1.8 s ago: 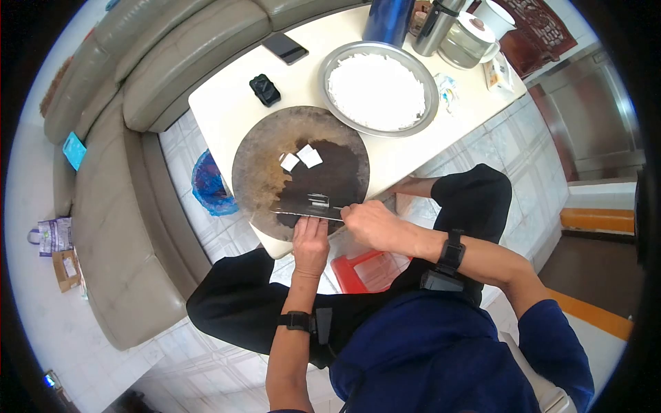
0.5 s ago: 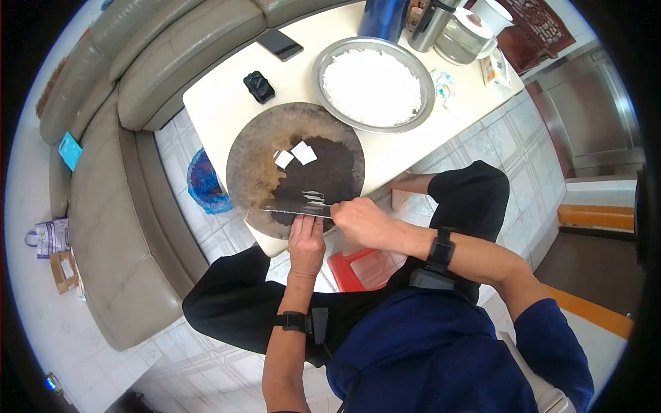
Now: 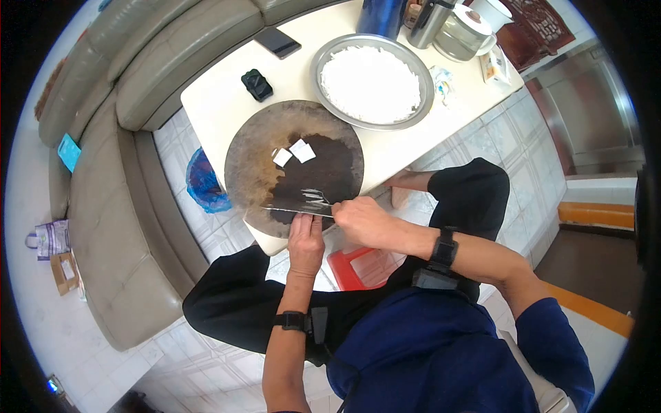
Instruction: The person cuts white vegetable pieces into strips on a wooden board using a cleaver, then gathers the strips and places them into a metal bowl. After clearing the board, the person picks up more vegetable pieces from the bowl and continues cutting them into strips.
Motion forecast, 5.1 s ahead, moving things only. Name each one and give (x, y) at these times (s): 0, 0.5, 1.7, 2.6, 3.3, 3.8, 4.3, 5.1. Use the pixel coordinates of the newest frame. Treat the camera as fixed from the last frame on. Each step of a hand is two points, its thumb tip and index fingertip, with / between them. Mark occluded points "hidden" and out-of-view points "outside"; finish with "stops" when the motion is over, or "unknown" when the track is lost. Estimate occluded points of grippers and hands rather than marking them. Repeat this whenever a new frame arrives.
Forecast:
steel cleaver with black handle: (306, 211) (306, 212) (308, 211) (301, 205) (318, 175) (319, 187) (363, 182) (342, 225)
left hand: (318, 227)/(319, 213) (317, 227)/(318, 215) (317, 227)/(317, 213) (317, 229)/(318, 213) (310, 223)/(312, 206) (284, 194)/(300, 186) (275, 202)/(282, 193) (278, 203)/(280, 187)
right hand: (347, 222)/(346, 217) (348, 224)/(346, 219) (353, 222)/(349, 216) (344, 220)/(343, 216) (346, 198)/(351, 199) (335, 207)/(338, 213) (379, 204)/(386, 212) (355, 245)/(366, 253)

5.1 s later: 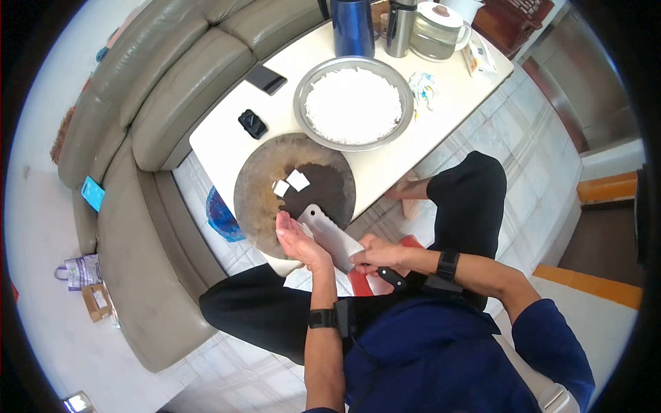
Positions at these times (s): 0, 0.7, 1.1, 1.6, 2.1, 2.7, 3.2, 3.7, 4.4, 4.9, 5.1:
steel cleaver with black handle: (337, 244) (397, 132) (410, 118) (399, 127) (405, 119) (412, 123) (402, 129) (400, 129) (400, 128) (394, 132) (391, 133)
square white vegetable slice: (301, 183) (301, 183) (301, 183) (301, 183) (301, 183) (306, 184) (310, 186) (324, 204) stops
square white vegetable slice: (293, 177) (293, 177) (293, 177) (293, 177) (293, 177) hidden hidden (300, 177) (306, 208) (315, 218) (315, 217)
left hand: (277, 230)/(280, 215) (369, 102)/(367, 79) (347, 105)/(342, 93) (351, 99)/(347, 96) (354, 108)/(344, 96) (319, 167)/(312, 149) (309, 193)/(311, 177) (303, 190)/(301, 171) (298, 207)/(298, 203) (310, 218)/(307, 215) (293, 210)/(286, 205)
right hand: (351, 261)/(362, 267) (403, 158)/(408, 169) (416, 144)/(419, 153) (412, 153)/(416, 161) (415, 147)/(418, 154) (419, 146)/(420, 152) (410, 154)/(413, 159) stops

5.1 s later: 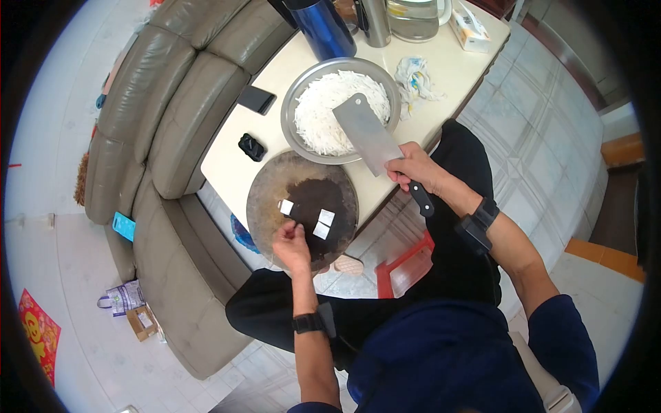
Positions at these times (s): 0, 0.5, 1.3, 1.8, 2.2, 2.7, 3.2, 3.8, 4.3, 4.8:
steel cleaver with black handle: (374, 141) (374, 142) (369, 146) (365, 147) (366, 146) (366, 145) (376, 136) (336, 219) (330, 221) (317, 219)
square white vegetable slice: (286, 208) (286, 206) (309, 248) (315, 242) (315, 243) (315, 243) hidden hidden hidden hidden
left hand: (299, 226)/(292, 223) (288, 210)/(280, 206) (307, 248)/(303, 244) (313, 242)/(308, 239) (290, 224)/(284, 221) (280, 206)/(278, 204) (306, 141)/(305, 138) (332, 229)/(332, 221) stops
right hand: (387, 166)/(393, 172) (388, 168)/(392, 172) (385, 171)/(392, 179) (381, 172)/(387, 178) (382, 173)/(387, 178) (382, 170)/(388, 178) (391, 163)/(393, 171) (375, 241)/(373, 234) (365, 246)/(364, 237) (353, 238)/(352, 232)

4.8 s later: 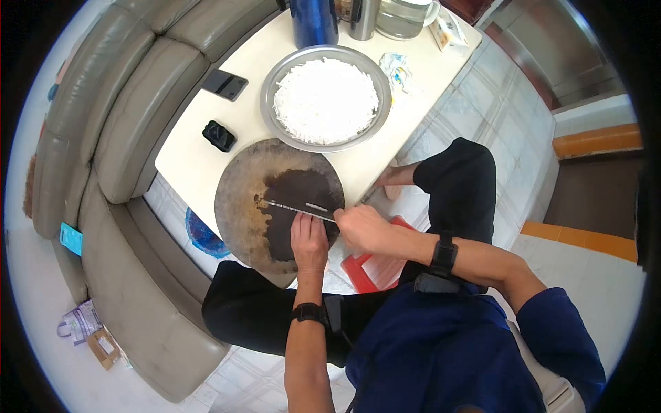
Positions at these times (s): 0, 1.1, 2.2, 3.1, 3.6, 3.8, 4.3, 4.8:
steel cleaver with black handle: (308, 213) (301, 217) (301, 213) (295, 218) (297, 218) (299, 213) (298, 210) (298, 221)
right hand: (349, 230)/(347, 224) (341, 232)/(339, 226) (341, 232)/(340, 226) (330, 232)/(330, 227) (336, 237)/(336, 232) (335, 231)/(335, 226) (331, 229)/(331, 225) (334, 236)/(334, 232)

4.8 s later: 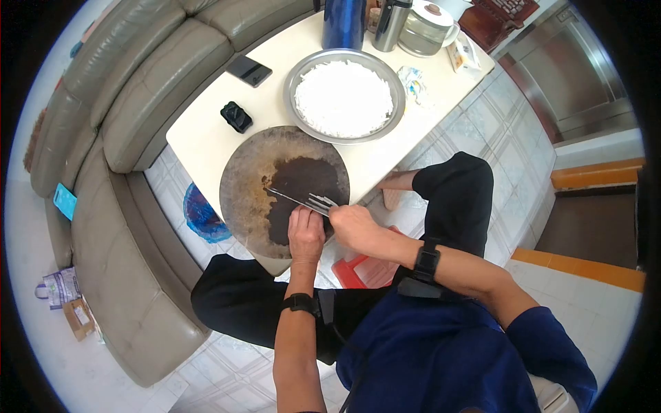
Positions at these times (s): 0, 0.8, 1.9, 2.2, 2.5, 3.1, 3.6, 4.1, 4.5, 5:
right hand: (337, 224)/(338, 221) (341, 225)/(344, 223) (344, 229)/(346, 226) (338, 231)/(338, 226) (345, 234)/(346, 229) (346, 234)/(345, 230) (343, 234)/(346, 231) (342, 233)/(343, 230) (331, 230)/(333, 227) (329, 229)/(330, 226)

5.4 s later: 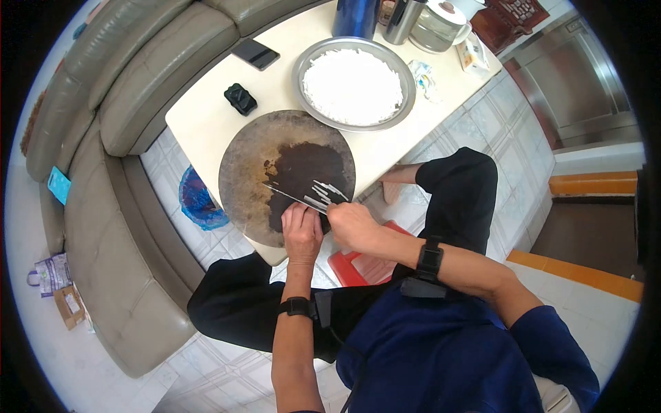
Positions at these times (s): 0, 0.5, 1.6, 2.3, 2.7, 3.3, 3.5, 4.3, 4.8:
steel cleaver with black handle: (301, 201) (307, 202) (307, 199) (312, 197) (303, 188) (305, 211) (305, 212) (297, 215) (297, 216)
left hand: (315, 214)/(314, 210) (315, 213)/(313, 209) (314, 215)/(313, 210) (314, 215)/(313, 211) (312, 220)/(307, 213) (311, 223)/(307, 216) stops

